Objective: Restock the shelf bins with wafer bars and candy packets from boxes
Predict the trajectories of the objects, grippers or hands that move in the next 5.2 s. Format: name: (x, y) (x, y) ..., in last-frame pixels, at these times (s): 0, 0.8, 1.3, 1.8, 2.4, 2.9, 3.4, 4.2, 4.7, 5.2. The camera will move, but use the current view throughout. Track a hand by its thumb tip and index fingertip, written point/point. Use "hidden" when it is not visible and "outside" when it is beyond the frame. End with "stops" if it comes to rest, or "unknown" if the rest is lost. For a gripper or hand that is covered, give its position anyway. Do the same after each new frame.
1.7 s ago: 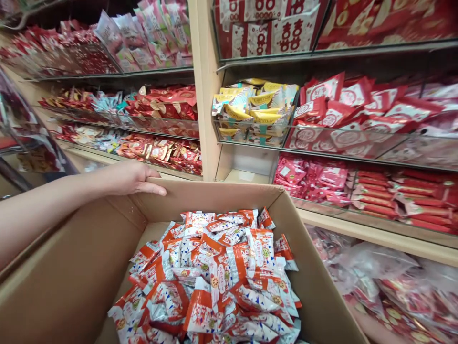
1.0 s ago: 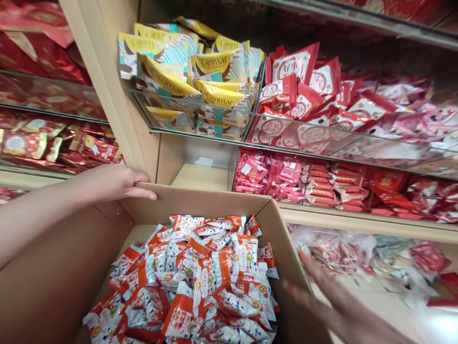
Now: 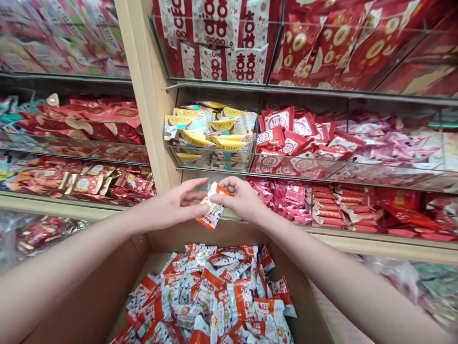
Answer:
orange and white candy packet: (213, 205) (202, 209) (201, 211) (200, 209) (202, 212) (203, 213) (206, 209) (201, 193) (202, 196) (198, 192)
left hand: (204, 208)/(207, 184) (204, 216)/(205, 215) (206, 218)/(203, 219) (203, 216)/(204, 209) (205, 220)/(205, 216) (206, 220)/(206, 216) (210, 217)/(208, 212) (187, 228)/(180, 228) (186, 225)/(179, 225) (185, 230)/(180, 227)
right hand: (208, 200)/(215, 192) (254, 192)/(254, 191) (260, 192)/(257, 190) (261, 195)/(265, 195) (259, 198)/(262, 190) (262, 199)/(265, 196) (211, 210)/(212, 201) (197, 188)/(200, 185) (203, 193)/(205, 191) (203, 193)/(205, 189)

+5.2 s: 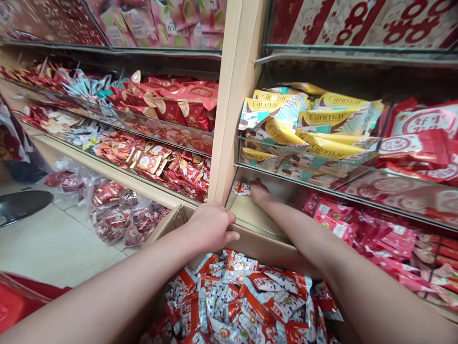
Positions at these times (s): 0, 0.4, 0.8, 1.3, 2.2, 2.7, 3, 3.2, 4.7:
orange and white candy packet: hidden hidden hidden hidden (290, 252) (299, 242) (293, 267) (290, 250) (266, 192)
orange and white candy packet: hidden hidden hidden hidden (261, 246) (256, 274) (250, 282) (264, 290) (271, 314)
left hand: (239, 236)/(230, 228) (236, 235)/(228, 229) (239, 236)/(232, 227) (245, 232)/(249, 222) (284, 253)/(268, 212) (279, 252)/(275, 237) (276, 243)/(285, 260) (288, 249)/(292, 248) (280, 296)/(287, 301)
right hand: (248, 191)/(250, 187) (249, 192)/(254, 186) (267, 210)/(269, 212) (281, 289)/(269, 276) (300, 254)/(289, 233) (308, 258)/(312, 246) (320, 274)/(304, 270) (316, 258)/(309, 230) (263, 188)/(268, 186)

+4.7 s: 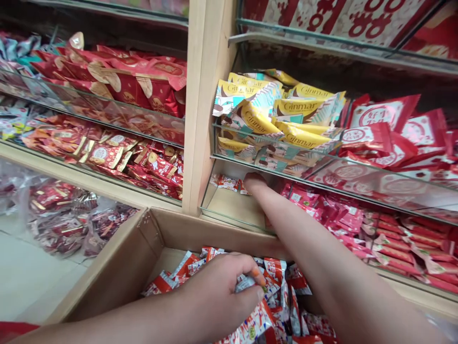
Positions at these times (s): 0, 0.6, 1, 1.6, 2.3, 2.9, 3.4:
orange and white candy packet: (249, 311) (256, 305) (247, 305) (252, 306) (248, 307) (219, 207) (234, 206)
left hand: (258, 290)/(264, 293) (261, 313)/(276, 313) (263, 316)/(272, 316) (266, 316)/(273, 323) (262, 320)/(272, 322) (227, 200)/(212, 182) (236, 208)/(230, 202)
right hand: (241, 182)/(246, 180) (245, 190)/(249, 187) (231, 195)/(233, 192) (226, 188)/(223, 182) (228, 187)/(231, 183) (232, 179)/(228, 195) (241, 207)/(242, 201)

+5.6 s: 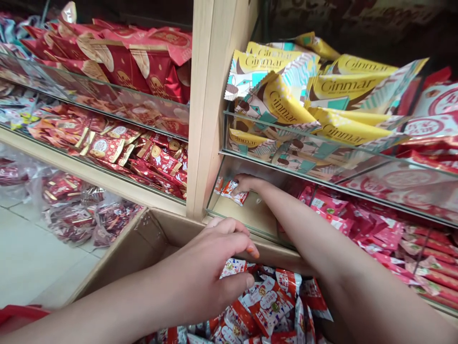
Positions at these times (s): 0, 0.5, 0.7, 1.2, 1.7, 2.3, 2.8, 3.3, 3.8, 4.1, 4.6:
orange and white candy packet: (235, 191) (231, 180) (231, 179) (231, 178) (232, 179) (233, 179) (231, 181) (239, 182) stops
left hand: (248, 276)/(262, 265) (246, 281)/(259, 270) (247, 284)/(259, 272) (244, 283)/(259, 269) (246, 282)/(256, 268) (247, 284)/(256, 268) (250, 287)/(257, 268) (251, 280)/(256, 264) (238, 285)/(255, 285) (218, 315)/(231, 280) (226, 296)/(227, 284)

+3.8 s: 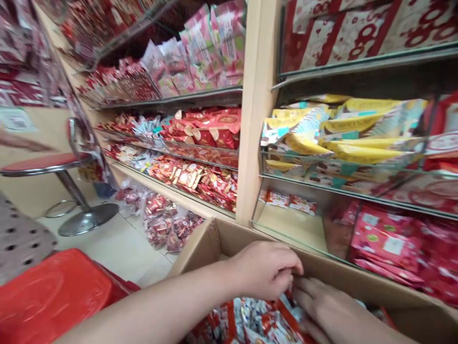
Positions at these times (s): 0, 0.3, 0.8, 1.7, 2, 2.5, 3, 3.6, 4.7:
small stack of orange and white candy packets: hidden (282, 276) (288, 280) (307, 261) (306, 251) (308, 242) (309, 258) (310, 264) (272, 196)
left hand: (282, 268)/(297, 273) (268, 299)/(278, 277) (275, 289)/(275, 280) (321, 261)/(303, 246) (302, 237)/(298, 230) (306, 237)/(303, 227) (320, 261)/(310, 252) (316, 265)/(310, 245) (294, 285)/(307, 251)
right hand: (302, 305)/(292, 301) (310, 321)/(304, 295) outside/(305, 316) (323, 254)/(316, 248) (334, 254)/(329, 245) (331, 243)/(337, 240) (323, 261)/(320, 245) (312, 273)/(300, 248) (274, 197)/(276, 190)

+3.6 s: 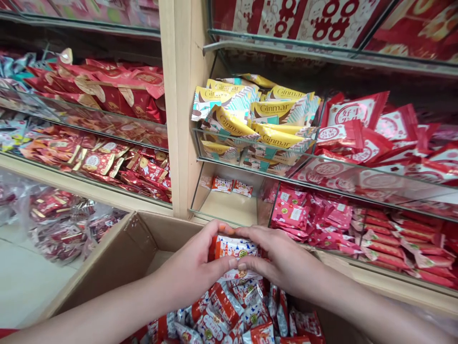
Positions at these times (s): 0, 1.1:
small stack of orange and white candy packets: (236, 254) (217, 189)
left hand: (240, 255)/(238, 236) (221, 280)/(237, 241)
right hand: (237, 263)/(229, 240) (219, 189)/(221, 182)

